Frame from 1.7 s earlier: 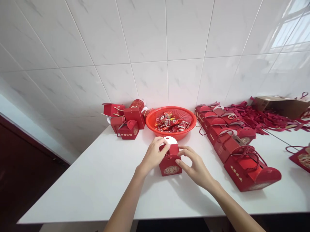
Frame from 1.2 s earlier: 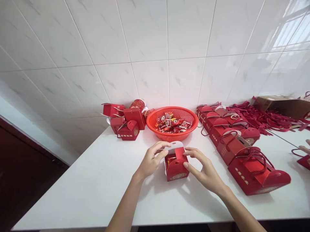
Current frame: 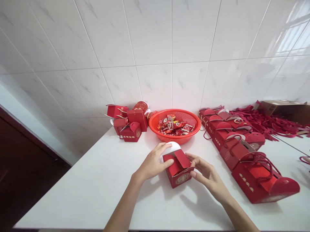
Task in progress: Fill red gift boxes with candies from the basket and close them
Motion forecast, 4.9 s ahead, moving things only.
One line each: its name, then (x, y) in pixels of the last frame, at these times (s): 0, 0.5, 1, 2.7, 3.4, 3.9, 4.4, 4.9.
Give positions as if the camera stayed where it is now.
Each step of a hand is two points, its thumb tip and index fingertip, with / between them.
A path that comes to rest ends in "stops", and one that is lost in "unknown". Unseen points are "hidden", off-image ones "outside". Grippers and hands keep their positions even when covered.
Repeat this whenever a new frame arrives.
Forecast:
red gift box with gold emblem: (178, 167) (179, 166) (183, 168) (273, 158) stops
red gift box with gold emblem: (131, 132) (131, 132) (131, 132) (131, 132) (136, 133) (175, 167) (172, 174) (180, 173)
left hand: (173, 159)/(175, 146) (176, 168)/(176, 157) (178, 170)/(182, 162) (159, 151)/(162, 149) (130, 126)/(132, 129) (174, 150)/(176, 155) (172, 158)/(176, 150) (163, 164)/(176, 147)
right hand: (190, 169)/(192, 170) (188, 167)/(187, 159) (181, 182)/(182, 159) (235, 157)/(242, 147) (197, 166)/(194, 161) (182, 160)/(177, 150) (177, 162)/(173, 154) (182, 174)/(183, 160)

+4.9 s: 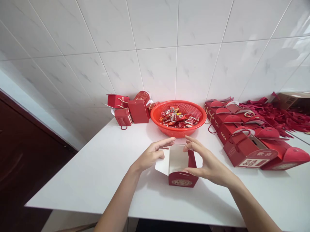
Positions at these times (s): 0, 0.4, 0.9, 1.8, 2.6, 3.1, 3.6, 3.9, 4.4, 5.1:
red gift box with gold emblem: (181, 168) (189, 168) (192, 167) (180, 150) stops
red and white candy packets: hidden hidden hidden hidden hidden hidden (175, 107) (185, 104) (189, 127) (180, 145)
left hand: (163, 157)/(178, 140) (169, 159)/(182, 149) (185, 162)/(182, 145) (171, 117)/(171, 118) (180, 120)/(180, 115) (181, 111)/(179, 110) (179, 110)/(177, 109) (188, 110)/(188, 109) (182, 143)/(191, 142) (173, 156)/(168, 160)
right hand: (183, 169)/(185, 154) (200, 166)/(194, 148) (205, 160)/(199, 154) (197, 146)/(196, 132) (205, 146)/(202, 142) (205, 144)/(202, 141) (205, 144)/(203, 141) (209, 141)/(206, 136) (199, 150)/(195, 144) (195, 153)/(188, 153)

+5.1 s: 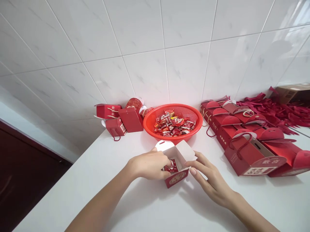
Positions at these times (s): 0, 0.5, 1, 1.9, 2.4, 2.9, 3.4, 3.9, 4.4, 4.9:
red gift box with gold emblem: (174, 166) (174, 166) (173, 167) (171, 167) (170, 170) (169, 172) (171, 170) (171, 171) (174, 166) (174, 165)
red-orange wrapped candy: hidden hidden hidden hidden hidden hidden hidden hidden (169, 123) (174, 146)
left hand: (167, 172)/(162, 179) (172, 163)/(176, 169) (166, 134)/(168, 130) (164, 134)/(171, 136) (168, 136)/(171, 139) (171, 138)/(181, 130) (176, 139)/(179, 139) (174, 127)/(176, 124) (171, 127)/(174, 113) (177, 132)/(184, 127)
right hand: (192, 168)/(185, 168) (192, 171)/(187, 175) (190, 173)/(185, 173) (186, 183)/(183, 176) (191, 177)/(187, 181) (190, 177)/(186, 180) (189, 176)/(186, 179) (189, 175)/(186, 178) (194, 173)/(189, 176) (192, 173)/(187, 174)

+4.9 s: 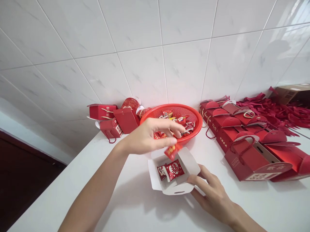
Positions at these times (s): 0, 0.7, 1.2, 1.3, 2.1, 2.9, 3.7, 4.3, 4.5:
red gift box with gold emblem: (172, 171) (171, 172) (171, 172) (171, 171) (171, 172) (174, 179) (176, 183) (185, 188) (189, 193)
red-orange wrapped candy: (172, 151) (176, 183) (176, 183) (176, 183) (176, 183) hidden hidden hidden hidden
small red wrapped candy: hidden hidden hidden (158, 130) (164, 126) (172, 176) hidden hidden hidden
left hand: (176, 138)/(183, 132) (154, 130)/(161, 132) (155, 138)/(157, 134) (156, 136)/(157, 133) (166, 132)/(167, 129) (163, 163)/(164, 147) (175, 174)/(175, 166) (183, 175)/(183, 170) (186, 179)/(189, 173)
right hand: (192, 182)/(186, 183) (191, 181)/(184, 182) (191, 182)/(185, 183) (191, 182)/(185, 183) (192, 181)/(186, 183) (192, 181)/(186, 172) (190, 173)/(189, 160) (179, 194)/(182, 170) (185, 195)/(187, 174)

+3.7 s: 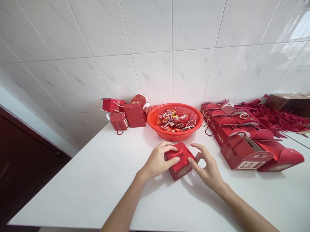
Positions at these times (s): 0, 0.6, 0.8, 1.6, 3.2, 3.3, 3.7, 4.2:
red gift box with gold emblem: (180, 160) (186, 163) (189, 166) (262, 181) stops
red gift box with gold rope handles: (113, 106) (113, 106) (113, 106) (113, 106) (115, 100) (120, 102) (179, 174) (183, 162)
left hand: (179, 157)/(179, 151) (185, 158)/(185, 154) (188, 159)/(190, 157) (187, 160)/(188, 159) (106, 91)/(105, 88) (112, 87)/(110, 84) (183, 147)/(179, 150) (197, 176)/(188, 173)
right hand: (191, 156)/(191, 146) (181, 172)/(184, 155) (186, 173)/(188, 157) (258, 178)/(272, 164) unknown

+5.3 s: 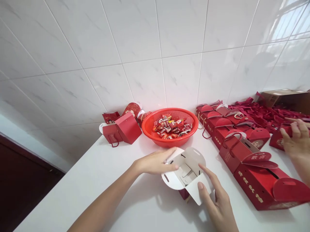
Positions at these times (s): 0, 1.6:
left hand: (179, 167)/(183, 152) (167, 137)/(170, 133)

